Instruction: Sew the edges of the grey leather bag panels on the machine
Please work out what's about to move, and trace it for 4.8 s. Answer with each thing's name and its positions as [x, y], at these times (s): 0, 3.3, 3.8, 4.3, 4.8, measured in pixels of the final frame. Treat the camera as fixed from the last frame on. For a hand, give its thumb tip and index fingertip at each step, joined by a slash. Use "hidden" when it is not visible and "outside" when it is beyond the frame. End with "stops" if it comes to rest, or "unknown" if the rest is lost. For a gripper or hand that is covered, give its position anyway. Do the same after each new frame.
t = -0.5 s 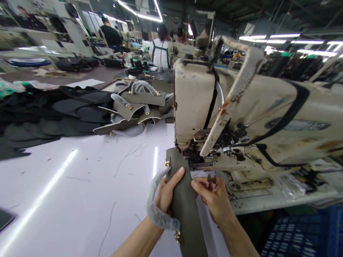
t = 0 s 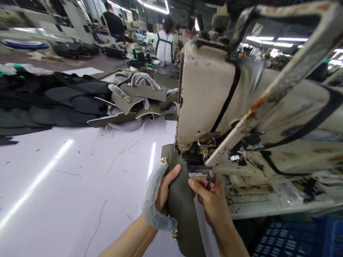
grey leather bag panel with wrapped handle: [181, 196] [160, 170] [162, 169] [163, 170] [170, 175]
pink thread snips: [211, 181] [199, 172] [198, 172] [196, 173] [198, 176]
right hand: [190, 179]/[192, 193] [184, 161]/[180, 173] [184, 161]/[179, 175] [183, 164]/[178, 180] [179, 168]/[178, 175]

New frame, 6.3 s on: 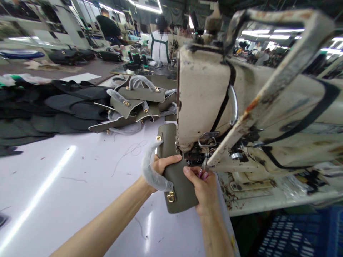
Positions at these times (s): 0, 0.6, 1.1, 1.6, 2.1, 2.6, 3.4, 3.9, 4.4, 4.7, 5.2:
grey leather bag panel with wrapped handle: [176, 170] [178, 174] [177, 172] [175, 168] [175, 164] [175, 158] [173, 150] [171, 141] [167, 138] [163, 139] [143, 162]
pink thread snips: [204, 172] [213, 168] [213, 169] [210, 171] [209, 174] [206, 177] [203, 176] [194, 176] [191, 175] [192, 175] [198, 178]
left hand: [182, 155]/[181, 152] [187, 166]/[174, 159] [185, 163]/[173, 157] [185, 160]/[177, 154] [185, 155]/[181, 147] [182, 151]/[182, 143] unknown
right hand: [185, 167]/[184, 172] [198, 168]/[198, 175] [197, 167]/[197, 171] [195, 167]/[194, 174] [192, 168]/[188, 171] [189, 170]/[190, 186] [187, 168]/[185, 184] [180, 165]/[175, 171] [180, 163]/[172, 172] [181, 162]/[173, 169] [184, 168]/[186, 185]

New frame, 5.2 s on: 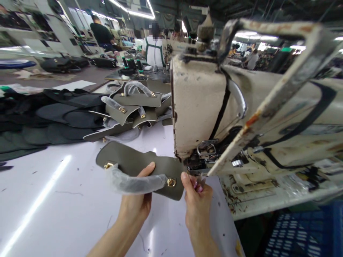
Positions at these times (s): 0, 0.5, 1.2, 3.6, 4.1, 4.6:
grey leather bag panel with wrapped handle: [142, 170] [139, 195] [136, 197] [144, 176] [146, 194] [148, 214]
pink thread snips: [200, 183] [206, 180] [207, 179] [195, 181] stops
left hand: [156, 166]/[151, 160] [166, 209]/[172, 226] [182, 186]/[183, 165] unknown
right hand: [185, 173]/[187, 192] [189, 172]/[188, 183] [189, 174]/[189, 184] [187, 168]/[173, 176] unknown

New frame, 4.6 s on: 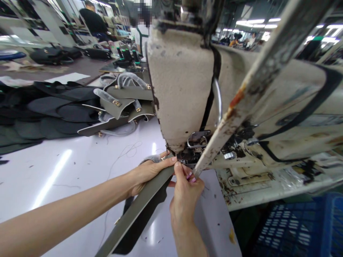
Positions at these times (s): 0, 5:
grey leather bag panel with wrapped handle: [142, 207] [124, 161]
pink thread snips: [192, 176] outside
left hand: [177, 160]/[174, 156] [148, 251]/[139, 248]
right hand: [177, 163]/[174, 168] outside

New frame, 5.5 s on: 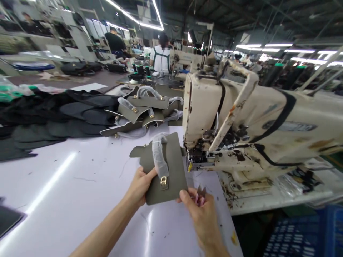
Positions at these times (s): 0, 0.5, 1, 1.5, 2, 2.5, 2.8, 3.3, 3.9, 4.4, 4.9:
grey leather bag panel with wrapped handle: [163, 168] [172, 153] [171, 147] [170, 146] [171, 144] [166, 140] [165, 140] [158, 144] [148, 170] [144, 184] [150, 185]
pink thread snips: [200, 197] [206, 179] [203, 172] [202, 171] [199, 173] [196, 172] [194, 171] [195, 172] [201, 174] [204, 177] [206, 173]
left hand: [166, 167]/[162, 166] [175, 152]/[170, 149] [174, 147]/[168, 143] [173, 145]/[168, 141] [172, 145]/[168, 139] [170, 142]/[164, 138] [170, 142]/[163, 137] [166, 147]/[157, 143] [163, 172]/[159, 168] [164, 197]/[163, 187] [173, 186]/[175, 188]
right hand: [182, 191]/[178, 201] [189, 171]/[185, 182] [188, 165]/[185, 174] [189, 163]/[185, 174] [185, 164]/[182, 178] [184, 161]/[178, 169] [183, 160]/[177, 169] [184, 161]/[179, 170] [189, 164]/[190, 177] [190, 172]/[197, 189] [192, 165]/[192, 179]

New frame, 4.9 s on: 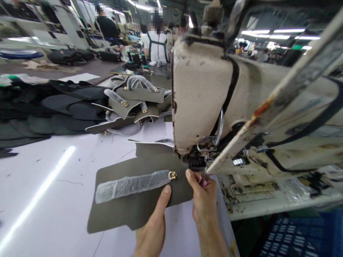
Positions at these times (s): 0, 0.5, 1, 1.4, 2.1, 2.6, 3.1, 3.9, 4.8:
grey leather bag panel with wrapped handle: [153, 148] [149, 149] [151, 148] [153, 148] [123, 80] [130, 92] stops
grey leather bag panel with wrapped handle: [139, 193] [156, 189] [139, 194] [139, 194] [139, 194] [155, 187] [159, 188] stops
pink thread snips: [204, 180] [208, 193] [166, 176] [166, 169] [171, 209] [199, 190] [205, 185] [206, 181] [204, 198]
left hand: [165, 194]/[168, 195] [164, 152]/[170, 148] [153, 150]/[154, 148] [150, 154]/[153, 153] [136, 87]/[138, 78] [198, 242]/[192, 244] [183, 202]/[184, 210] [182, 193]/[184, 212] [182, 194]/[182, 219]
right hand: [188, 171]/[188, 187] [190, 184]/[190, 197] [169, 161]/[159, 164] [171, 156]/[160, 157] [173, 196]/[159, 202] [185, 184]/[186, 185] [192, 181]/[199, 197] [188, 182]/[187, 187] [190, 190]/[188, 194]

